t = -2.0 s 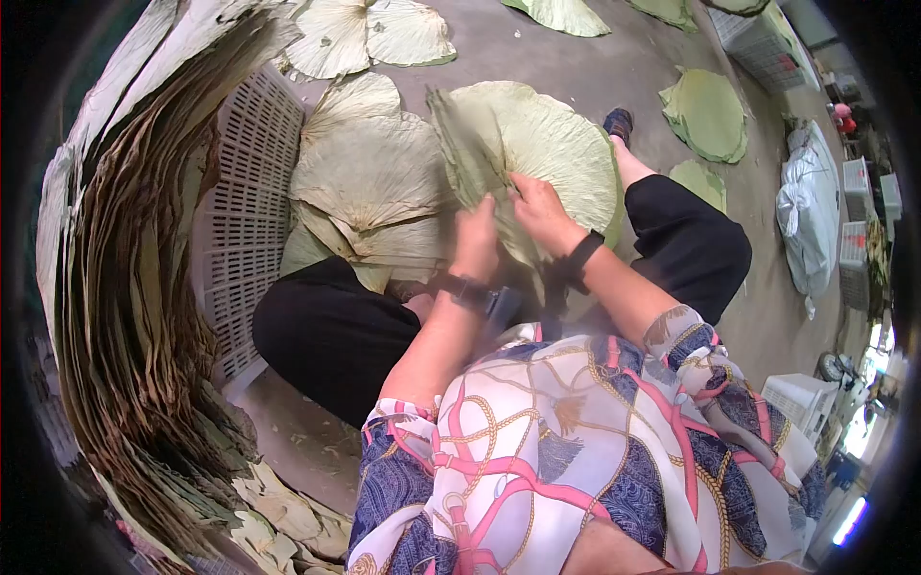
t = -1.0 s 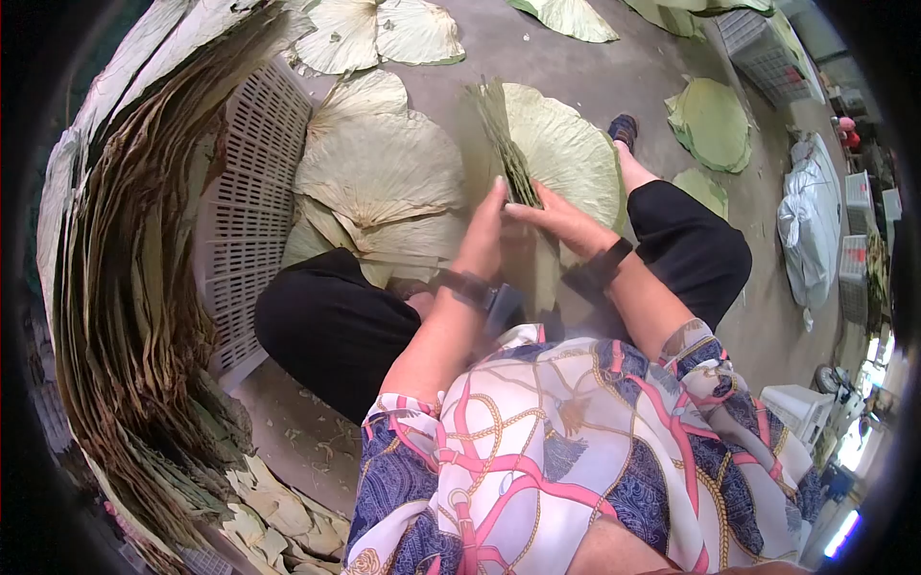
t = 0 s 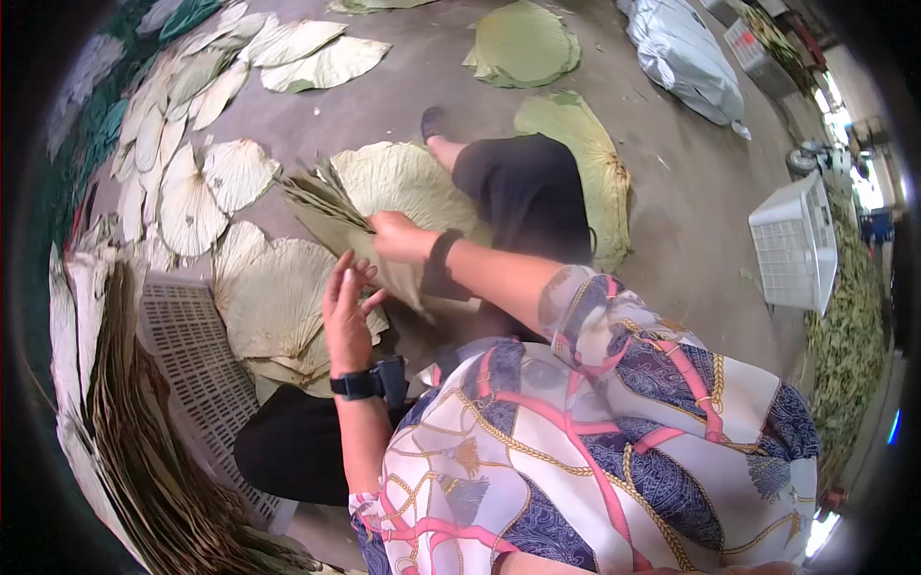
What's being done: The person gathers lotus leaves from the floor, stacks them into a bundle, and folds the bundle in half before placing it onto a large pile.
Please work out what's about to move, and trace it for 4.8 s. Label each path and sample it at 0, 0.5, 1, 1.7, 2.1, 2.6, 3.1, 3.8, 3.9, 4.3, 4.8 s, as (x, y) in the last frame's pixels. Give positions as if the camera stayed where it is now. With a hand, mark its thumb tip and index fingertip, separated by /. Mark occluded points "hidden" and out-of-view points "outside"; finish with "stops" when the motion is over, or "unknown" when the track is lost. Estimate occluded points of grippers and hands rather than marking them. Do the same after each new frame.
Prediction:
first bundle of folded lotus leaves: (353, 230) (328, 167) (275, 240) (242, 296) (266, 286) (321, 230) (312, 259) (260, 180) (287, 192) (350, 236) (325, 276)
left hand: (345, 273)/(351, 254) (416, 282)/(441, 256) (302, 295)/(323, 261) (264, 314)/(265, 286) (280, 318)/(289, 292) (269, 290)/(248, 285) (226, 314)/(241, 300) (258, 276)/(224, 263) (279, 268)/(251, 257) (340, 266)/(313, 240) (319, 278)/(291, 260)
right hand: (371, 239)/(368, 230) (364, 142)/(370, 157) (353, 180)/(346, 181) (343, 213)/(329, 214) (368, 181)/(358, 169) (356, 231)/(343, 199) (394, 184)/(370, 165) (394, 201)/(387, 153) (382, 185)/(360, 154) (291, 185)/(272, 157) (358, 284)/(308, 209)

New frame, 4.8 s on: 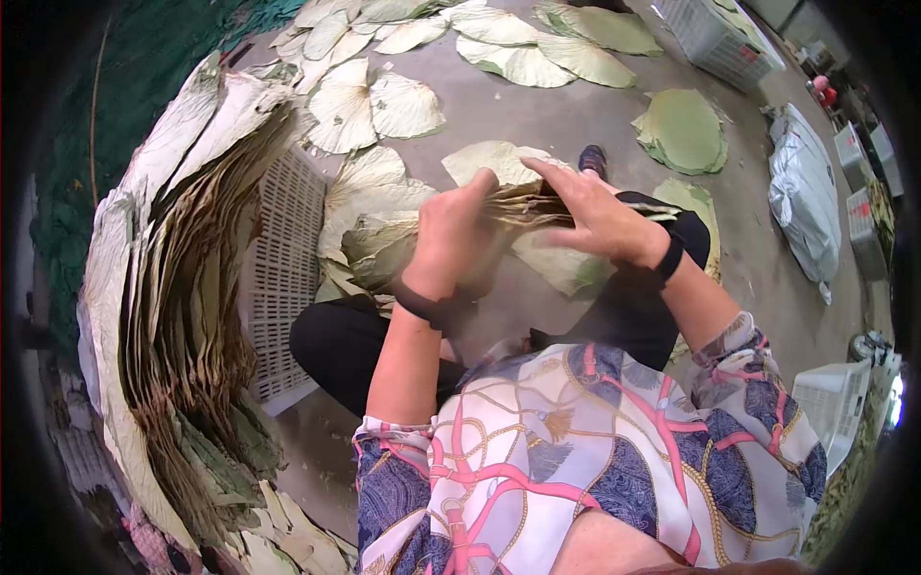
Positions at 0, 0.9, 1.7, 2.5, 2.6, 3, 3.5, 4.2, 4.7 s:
first bundle of folded lotus leaves: (511, 216) (439, 58) (121, 282) (125, 245) (127, 244) (139, 234) (132, 225) (221, 134) hidden
second bundle of folded lotus leaves: (525, 223) (525, 223) (525, 223) (525, 223) (525, 223) (525, 223) (525, 223) (525, 223) (508, 192)
left hand: (497, 216)/(489, 189) (420, 196)/(371, 143) (423, 239)/(423, 225) (444, 242)/(442, 229) (452, 246)/(449, 229) (457, 241)/(456, 227) (469, 237)/(462, 223) (373, 185)/(380, 180) (381, 194)/(385, 188)
right hand: (537, 234)/(532, 162) (563, 31)/(538, 16) (189, 209)/(158, 219) (199, 202)/(169, 209) (197, 192)/(167, 204) (198, 200)/(171, 207) (270, 141)/(236, 128) (507, 319)/(511, 321) (502, 252)/(503, 221)

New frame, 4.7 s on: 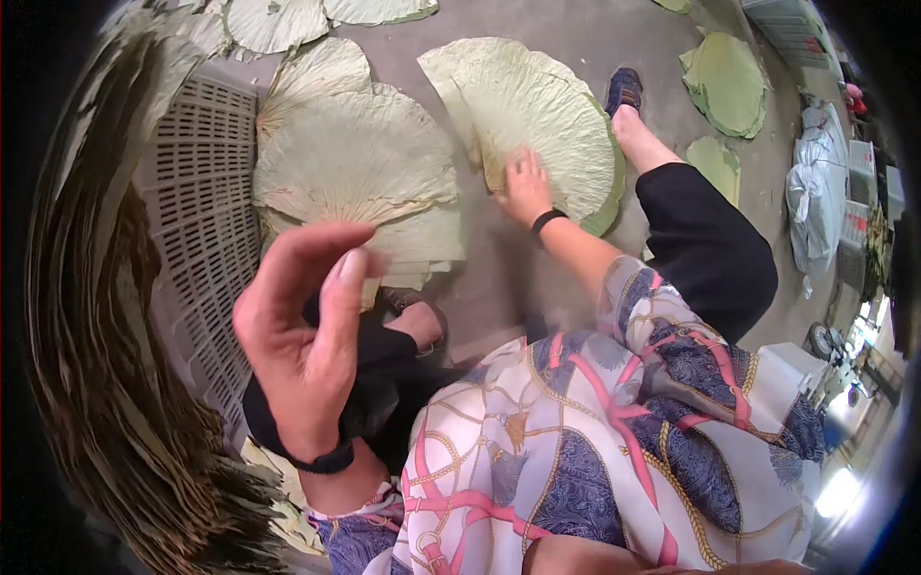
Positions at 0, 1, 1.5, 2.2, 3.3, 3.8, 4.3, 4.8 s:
second bundle of folded lotus leaves: (530, 126) (390, 324) (303, 307) (258, 343) (298, 355) (288, 341) (274, 348) (308, 351)
pale yellow-green folded lotus leaf: hidden (504, 129) (517, 108) (514, 107) hidden hidden hidden hidden
broad pale folded lotus leaf: (357, 155) (357, 155) (357, 155) (357, 155) (357, 155) (357, 155) (343, 157) (465, 127)
smooth green folded lotus leaf: hidden hidden (302, 282) (302, 282) (302, 282) (302, 282) (297, 283) (411, 258)
cream veined folded lotus leaf: (317, 72) (317, 72) (317, 72) (317, 72) (317, 72) (317, 72) (303, 74) (386, 47)
left hand: (352, 256)/(358, 235) (422, 322)/(434, 249) (451, 330)/(442, 321) (437, 327)/(430, 316) (460, 365)/(440, 356) (442, 350)/(442, 351) (459, 331)/(454, 326) (471, 356)/(469, 355)
right hand: (503, 195)/(509, 154) (446, 295)/(423, 284) (477, 173)/(484, 128) (477, 162)/(483, 133) (450, 164)/(466, 179) (417, 197)/(429, 203) (406, 200)/(415, 194) (553, 154)/(569, 154)

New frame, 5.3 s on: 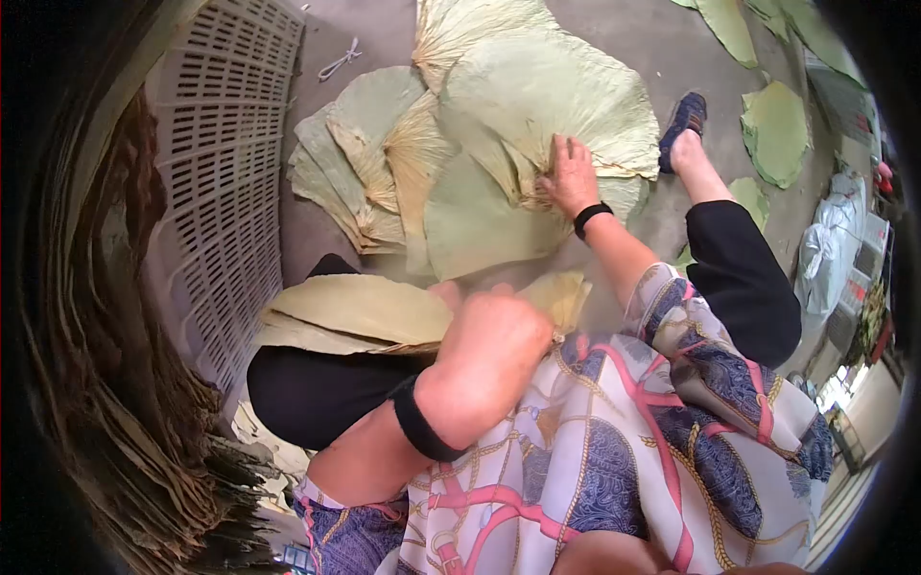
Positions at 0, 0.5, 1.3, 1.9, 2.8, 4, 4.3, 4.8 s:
second bundle of folded lotus leaves: (389, 316) (384, 308) (403, 323) (399, 304) (410, 310) (416, 315) (414, 311) (412, 307)
smooth green folded lotus leaf: (482, 223) (482, 223) (482, 223) (482, 223) (482, 223) (525, 189) stops
left hand: (518, 342)/(516, 342) (520, 322)/(519, 315) (524, 336)/(524, 329) (525, 319)/(532, 308) (528, 329)/(529, 320) stops
right hand: (544, 179)/(559, 135) (591, 137)/(593, 134) (525, 192)/(538, 154) (552, 169)/(554, 151) (525, 205)/(535, 152) (561, 243)/(545, 231) (551, 251)/(535, 212) (559, 243)/(541, 212)

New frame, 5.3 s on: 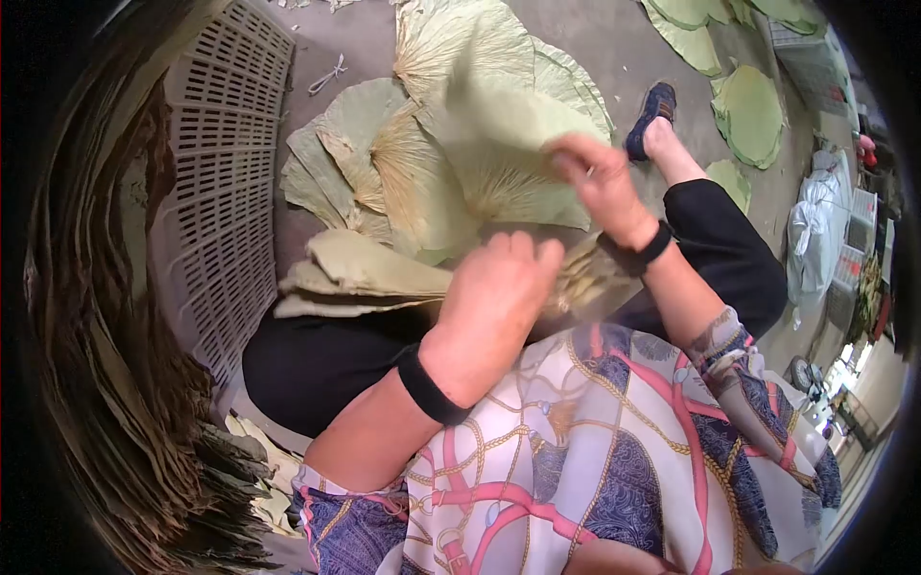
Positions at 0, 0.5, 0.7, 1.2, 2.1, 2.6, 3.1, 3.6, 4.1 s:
second bundle of folded lotus leaves: (389, 277) (396, 285) (389, 291) (388, 282) (400, 286) (389, 268) (384, 272) (397, 276) (384, 260)
cream veined folded lotus leaf: (453, 43) (453, 43) (453, 43) (453, 43) (453, 43) (460, 32) (476, 43) (539, 83) (536, 77)
left hand: (522, 283)/(534, 266) (511, 301)/(516, 292) (509, 303)/(513, 298) (507, 289)/(511, 282) (513, 294)/(515, 288) (503, 273)/(508, 262) (518, 268)/(521, 257) (522, 288)/(526, 278) (513, 268)/(517, 258)
right hand: (559, 161)/(550, 150) (530, 224)/(520, 236) (501, 206)/(503, 156) (509, 217)/(490, 186) (505, 131)/(509, 118) (440, 139)/(443, 94) (492, 123)/(484, 120) (515, 160)/(525, 122) (498, 146)/(514, 110)

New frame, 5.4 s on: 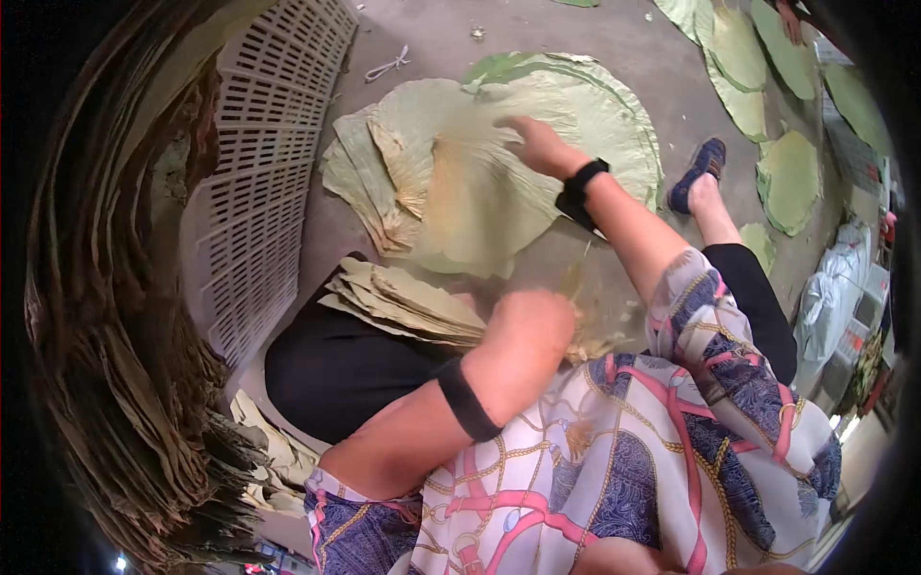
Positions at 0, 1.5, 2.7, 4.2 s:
second bundle of folded lotus leaves: (424, 309) (450, 300) (464, 275) (457, 267)
left hand: (545, 328)/(547, 322) (556, 318)/(566, 308) (565, 276)/(583, 230) (554, 269)/(570, 229)
right hand: (505, 147)/(494, 129) (576, 226)/(563, 220) (600, 222)/(591, 218) (587, 257)/(567, 249)

